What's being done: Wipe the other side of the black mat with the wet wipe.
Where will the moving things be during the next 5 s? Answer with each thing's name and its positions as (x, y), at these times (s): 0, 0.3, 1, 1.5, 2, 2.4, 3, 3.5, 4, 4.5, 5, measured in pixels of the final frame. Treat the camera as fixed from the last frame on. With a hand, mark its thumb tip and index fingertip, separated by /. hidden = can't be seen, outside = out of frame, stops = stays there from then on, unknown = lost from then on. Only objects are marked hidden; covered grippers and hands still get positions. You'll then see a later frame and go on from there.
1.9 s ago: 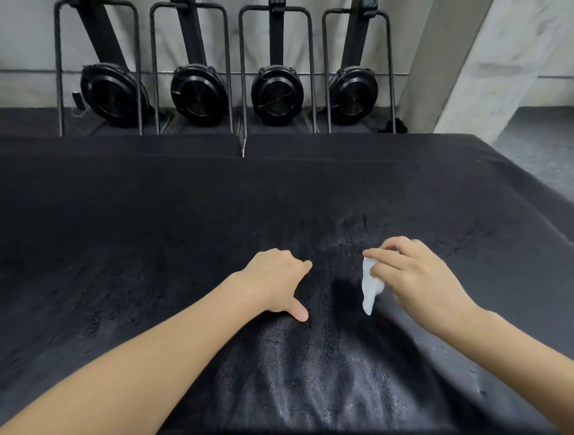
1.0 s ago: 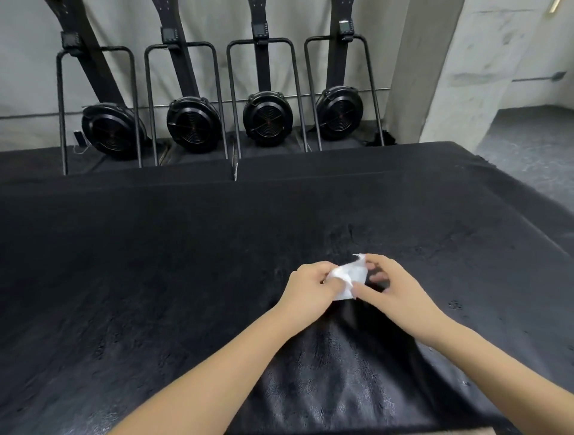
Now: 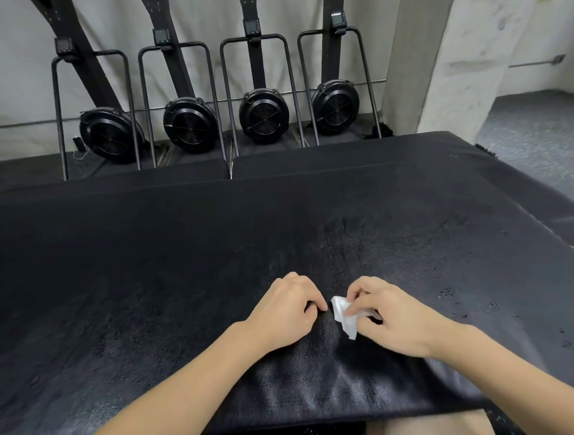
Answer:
white wet wipe: (348, 316) (333, 314) (321, 252) (311, 230) (306, 193) (299, 174) (311, 173) (321, 198) (319, 185) (328, 214) (342, 257)
left hand: (310, 302)/(326, 308) (306, 301)/(305, 255) (306, 307)/(290, 254) (304, 265)/(292, 239) (303, 255)/(299, 206) (302, 253)/(299, 205) (301, 254)/(299, 204) (301, 255)/(299, 204) (303, 254)/(300, 204) (301, 253)/(300, 204) (304, 250)/(297, 215)
right hand: (352, 320)/(351, 332) (339, 314)/(335, 316) (324, 253)/(333, 264) (312, 228)/(328, 235) (309, 192)/(320, 201) (305, 175)/(306, 180) (313, 176)/(315, 181) (324, 201)/(331, 205) (321, 186)/(328, 194) (327, 216)/(330, 219) (341, 259)/(346, 267)

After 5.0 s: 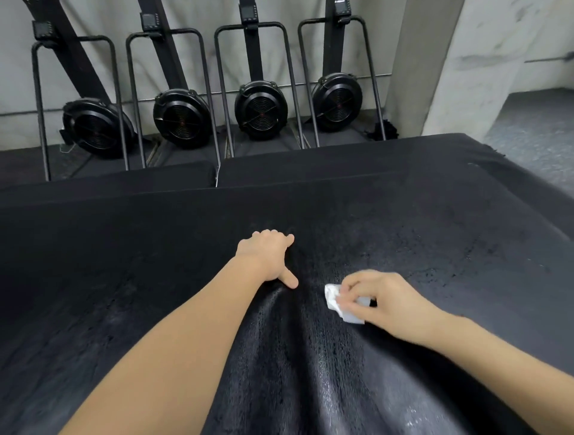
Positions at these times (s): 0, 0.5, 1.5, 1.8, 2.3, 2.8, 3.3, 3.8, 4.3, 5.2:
white wet wipe: (343, 304) (361, 370) outside outside outside outside outside outside outside outside
black mat: (247, 289) (247, 289) (238, 286) (234, 269) (212, 210) (157, 254) (174, 284) (190, 283) stops
left hand: (296, 285)/(289, 237) (295, 284)/(282, 252) outside outside outside/(149, 377) outside outside outside/(213, 351) stops
right hand: (342, 305)/(349, 320) (362, 373)/(371, 385) outside outside outside outside outside outside outside outside

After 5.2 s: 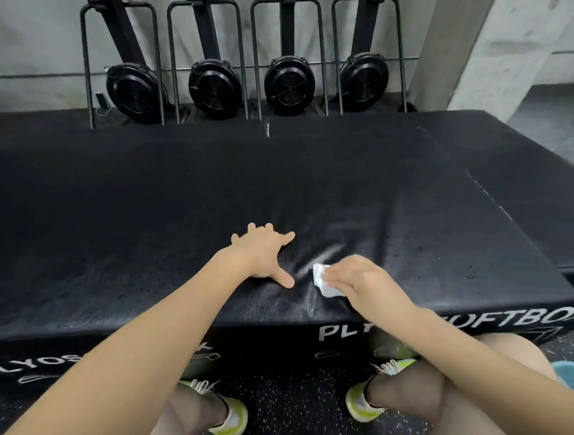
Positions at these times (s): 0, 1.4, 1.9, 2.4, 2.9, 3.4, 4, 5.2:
white wet wipe: (325, 280) (300, 135) (315, 138) (298, 146) (304, 142) (308, 139) (325, 145) (345, 150)
left hand: (293, 287)/(291, 230) (280, 220)/(285, 178) (289, 204)/(287, 176) (302, 181)/(293, 161) (300, 181)/(292, 162) (301, 180)/(291, 161) (301, 181)/(291, 161) (301, 180)/(281, 164)
right hand: (349, 289)/(336, 287) (309, 138)/(310, 145) (319, 142)/(325, 148) (304, 150)/(309, 158) (307, 140)/(313, 150) (311, 140)/(315, 139) (331, 145)/(331, 150) (352, 148)/(356, 159)

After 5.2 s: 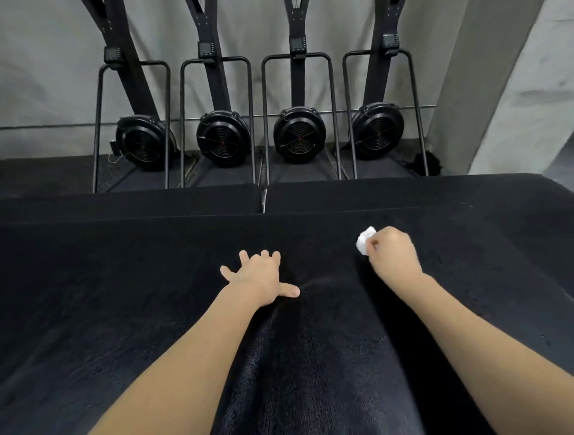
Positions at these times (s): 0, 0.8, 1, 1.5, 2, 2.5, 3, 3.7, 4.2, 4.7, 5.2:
white wet wipe: (365, 241) (356, 264) (354, 268) (342, 277) (335, 294) (356, 285) (356, 297) (387, 296) (381, 314) (383, 376) (375, 416)
left hand: (301, 289)/(274, 257) (299, 286)/(276, 255) (308, 266)/(298, 250) (335, 257)/(338, 256) (310, 283)/(307, 274) (312, 356)/(295, 270) (316, 349)/(301, 282) (312, 336)/(297, 288) (322, 355)/(300, 290) (334, 384)/(307, 314) (291, 407)/(300, 352)
right hand: (374, 239)/(382, 255) (366, 263)/(361, 269) (361, 262)/(358, 270) (351, 265)/(342, 273) (361, 284)/(345, 266) (333, 307)/(328, 298) (325, 331)/(330, 311) (365, 314)/(360, 310) (349, 344)/(359, 322) (362, 427)/(353, 381) outside/(346, 423)

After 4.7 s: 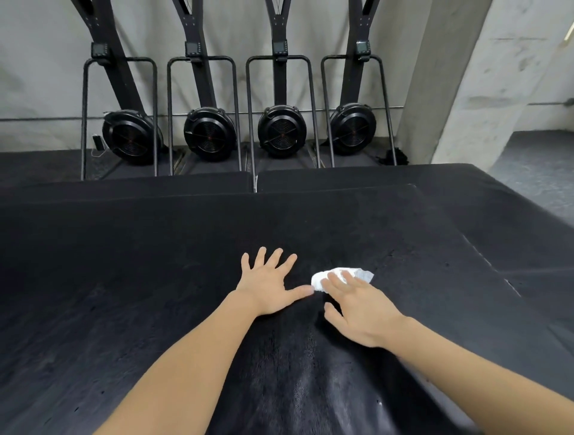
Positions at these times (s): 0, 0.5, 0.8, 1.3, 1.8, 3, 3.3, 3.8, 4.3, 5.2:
white wet wipe: (341, 278) (335, 295) (327, 309) (334, 323) (338, 329) (369, 422) (369, 387) (408, 433) (315, 432) (411, 409)
left hand: (311, 287)/(293, 253) (285, 301)/(289, 273) (284, 302)/(289, 274) (284, 301)/(289, 274) (283, 302)/(289, 275) (283, 304)/(288, 277) (283, 304)/(288, 277) (283, 304)/(287, 279) (281, 308)/(288, 285) (404, 430)/(399, 393)
right hand: (327, 302)/(324, 287) (331, 316)/(318, 304) (316, 339)/(311, 319) (319, 355)/(316, 337) (319, 364)/(322, 340) outside/(352, 428) (360, 416)/(345, 393) outside outside (460, 330)/(451, 328)

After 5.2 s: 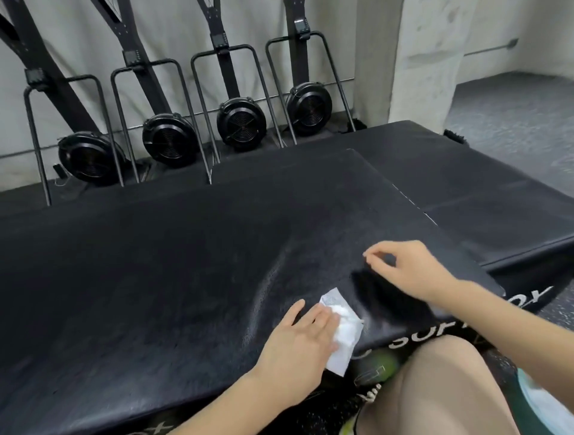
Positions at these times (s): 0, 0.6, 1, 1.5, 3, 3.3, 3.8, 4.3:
white wet wipe: (341, 330) (319, 231) (336, 294) (322, 243) (256, 192) (283, 217) (265, 178) (315, 222)
left hand: (335, 347)/(333, 321) (317, 240)/(317, 223) (326, 319)/(335, 297) (320, 250)/(324, 234) (258, 196)/(257, 188) (279, 224)/(283, 206) (270, 180)/(266, 172) (308, 229)/(322, 215)
right hand: (371, 259)/(365, 259) (366, 245)/(366, 226) (368, 247)/(369, 230) (350, 210)/(354, 193) (338, 216)/(339, 193) stops

